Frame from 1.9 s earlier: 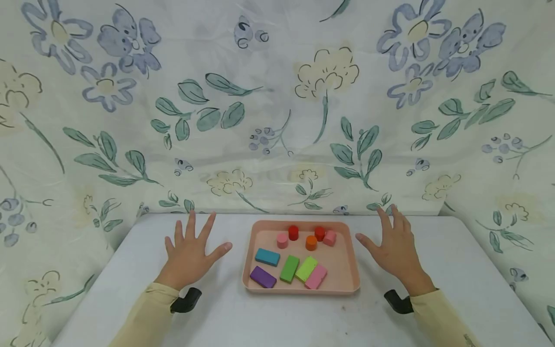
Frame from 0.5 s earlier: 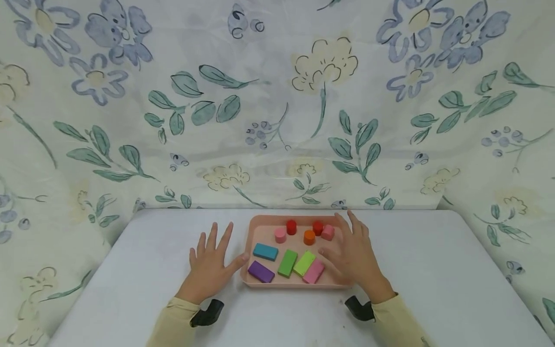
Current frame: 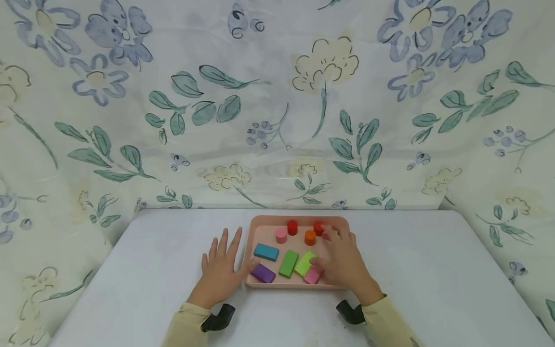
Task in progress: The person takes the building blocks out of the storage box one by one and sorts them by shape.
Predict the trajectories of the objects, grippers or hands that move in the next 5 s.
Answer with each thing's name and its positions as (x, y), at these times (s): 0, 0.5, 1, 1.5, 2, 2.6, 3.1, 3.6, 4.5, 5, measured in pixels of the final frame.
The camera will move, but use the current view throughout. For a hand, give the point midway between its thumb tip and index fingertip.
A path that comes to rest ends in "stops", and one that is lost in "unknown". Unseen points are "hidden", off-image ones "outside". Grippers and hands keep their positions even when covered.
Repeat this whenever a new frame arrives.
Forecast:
pink rectangular block: (313, 274) (313, 274) (313, 274) (315, 269) (317, 270) (319, 265) (325, 253) (332, 244) (347, 233) (356, 229)
left hand: (235, 242) (244, 247) (253, 252) (252, 254) stops
right hand: (302, 242) (296, 252) (293, 260) (295, 265) (299, 267) (299, 262) (305, 250) (313, 242) (329, 231) (338, 228)

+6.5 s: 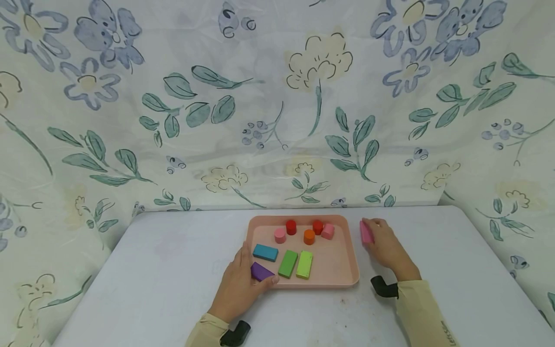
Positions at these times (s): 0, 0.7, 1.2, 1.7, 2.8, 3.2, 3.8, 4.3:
right hand: (349, 231) (348, 234) (348, 233) (346, 229) (308, 235) (300, 240) (292, 250) (291, 252)

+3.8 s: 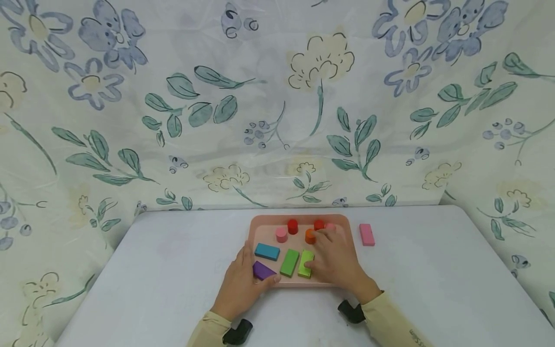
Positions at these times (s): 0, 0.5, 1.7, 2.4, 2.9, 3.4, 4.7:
lime rectangular block: (305, 264) (305, 264) (307, 263) (314, 254) (319, 250) (327, 243) (356, 229)
right hand: (294, 249) (292, 251) (291, 262) (297, 254) (301, 250) (308, 241) (338, 228)

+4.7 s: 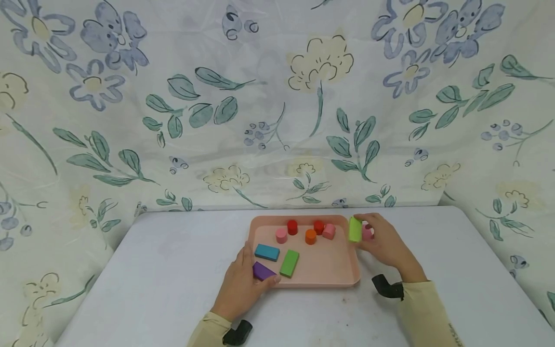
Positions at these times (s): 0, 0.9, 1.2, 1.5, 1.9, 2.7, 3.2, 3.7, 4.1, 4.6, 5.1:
lime rectangular block: (356, 229) (369, 226) (373, 227) (376, 228) (379, 231) stops
right hand: (338, 229) (353, 225) (355, 226) (358, 228) (361, 230) (363, 235) (363, 235) (363, 234) (358, 226) (340, 225) (317, 231)

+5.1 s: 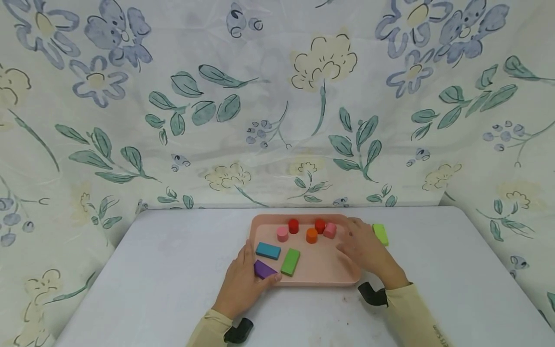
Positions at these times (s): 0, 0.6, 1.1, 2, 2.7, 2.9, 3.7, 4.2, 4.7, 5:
green rectangular block: (290, 262) (290, 262) (290, 262) (290, 262) (291, 260) (292, 259) (297, 256) (303, 250) (315, 244) (321, 241)
right hand: (319, 230) (299, 240) (287, 246) (277, 259) (277, 260) (279, 259) (284, 257) (290, 250) (302, 248) (304, 243)

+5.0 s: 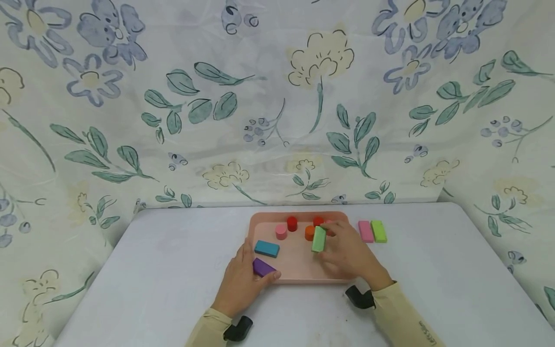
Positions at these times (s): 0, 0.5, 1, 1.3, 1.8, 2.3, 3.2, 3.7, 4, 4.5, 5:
green rectangular block: (319, 239) (325, 236) (337, 231) (349, 231) (368, 230) (380, 228) (392, 229) stops
right hand: (302, 241) (307, 238) (321, 232) (334, 231) (354, 229) (367, 229) (378, 228) stops

